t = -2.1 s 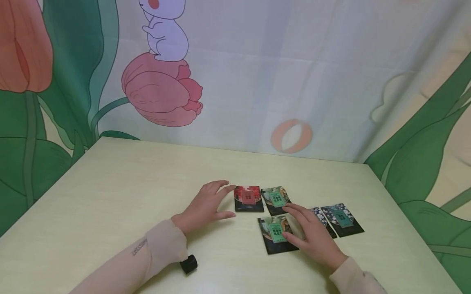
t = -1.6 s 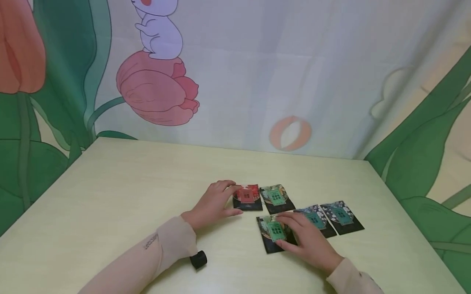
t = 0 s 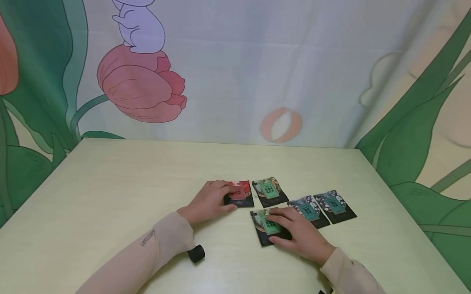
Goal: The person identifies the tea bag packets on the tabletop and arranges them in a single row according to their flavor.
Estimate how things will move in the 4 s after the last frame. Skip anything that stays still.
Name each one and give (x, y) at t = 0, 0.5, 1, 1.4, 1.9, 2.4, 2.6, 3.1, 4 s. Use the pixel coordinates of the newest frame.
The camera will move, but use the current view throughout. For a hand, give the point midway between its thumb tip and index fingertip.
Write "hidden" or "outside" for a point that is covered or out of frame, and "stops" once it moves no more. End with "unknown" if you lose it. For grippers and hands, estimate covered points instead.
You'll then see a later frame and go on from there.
red tea bag packet: (238, 194) (234, 198) (229, 202) (224, 205) (219, 209) (215, 212) (213, 214) (209, 219) (204, 223)
left hand: (237, 195) (232, 199) (228, 202) (222, 206) (218, 209) (213, 212) (211, 214) (207, 218) (202, 223)

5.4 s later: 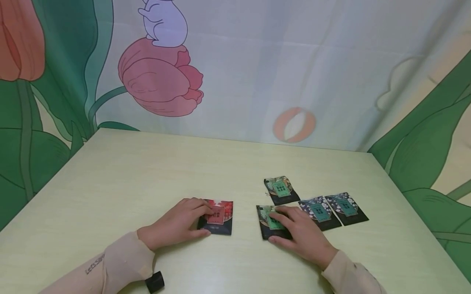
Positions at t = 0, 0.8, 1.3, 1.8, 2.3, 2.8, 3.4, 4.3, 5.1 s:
light green tea bag packet: (275, 222) (265, 221) (259, 221) (255, 220) (250, 220) stops
right hand: (266, 219) (256, 217) (251, 217) (246, 217) (242, 216) (241, 216) (258, 200) (270, 186) (264, 187)

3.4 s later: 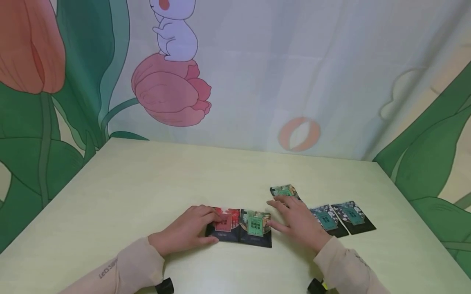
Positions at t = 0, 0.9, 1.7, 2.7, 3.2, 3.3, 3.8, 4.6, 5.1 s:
light green tea bag packet: (287, 198) (287, 199) (280, 200) (286, 210) (289, 218) (289, 221) (289, 226) (287, 230) (286, 230)
right hand: (265, 207) (276, 194) (270, 194) (277, 205) (279, 212) (279, 214) (280, 218) (277, 223) (277, 222)

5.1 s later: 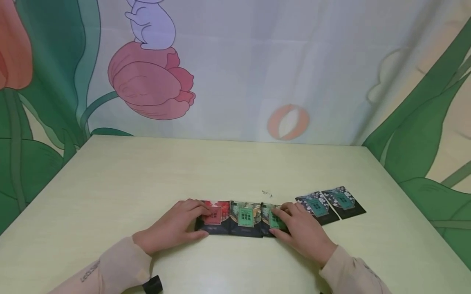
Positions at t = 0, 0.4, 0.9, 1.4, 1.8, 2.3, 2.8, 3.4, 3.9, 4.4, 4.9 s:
teal floral tea bag packet: (317, 208) (317, 208) (317, 209) (317, 209) (314, 209) (314, 210) (312, 212) (312, 217) (311, 219) (310, 221) (308, 223)
right hand: (268, 213) (274, 207) (297, 199) (301, 202) (299, 203) (299, 203) (297, 205) (298, 208) (298, 210) (297, 212) (295, 213)

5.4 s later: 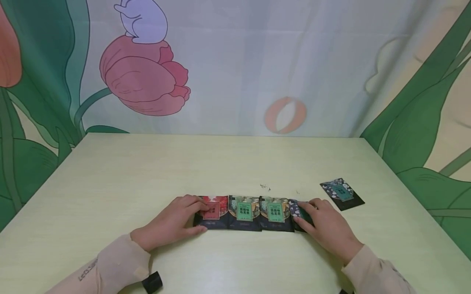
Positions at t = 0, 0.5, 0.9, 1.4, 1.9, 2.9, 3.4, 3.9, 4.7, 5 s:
teal floral tea bag packet: (342, 194) (342, 194) (342, 194) (341, 196) (341, 196) (341, 196) (341, 198) (340, 200) (337, 206) (336, 209)
right hand: (292, 207) (291, 206) (297, 197) (313, 187) (319, 187) (322, 187) (322, 189) (322, 191) (319, 197) (318, 200)

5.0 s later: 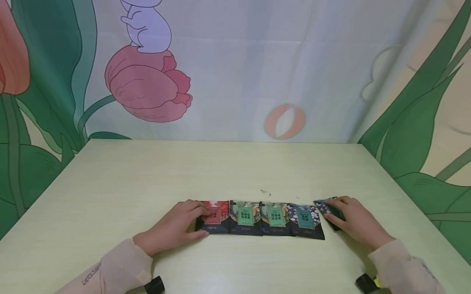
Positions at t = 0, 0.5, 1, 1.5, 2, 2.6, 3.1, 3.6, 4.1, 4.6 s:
teal floral tea bag packet: (336, 213) (335, 216) (334, 217) (333, 221) (332, 223) stops
right hand: (318, 205) (317, 207) (319, 208) (318, 211) stops

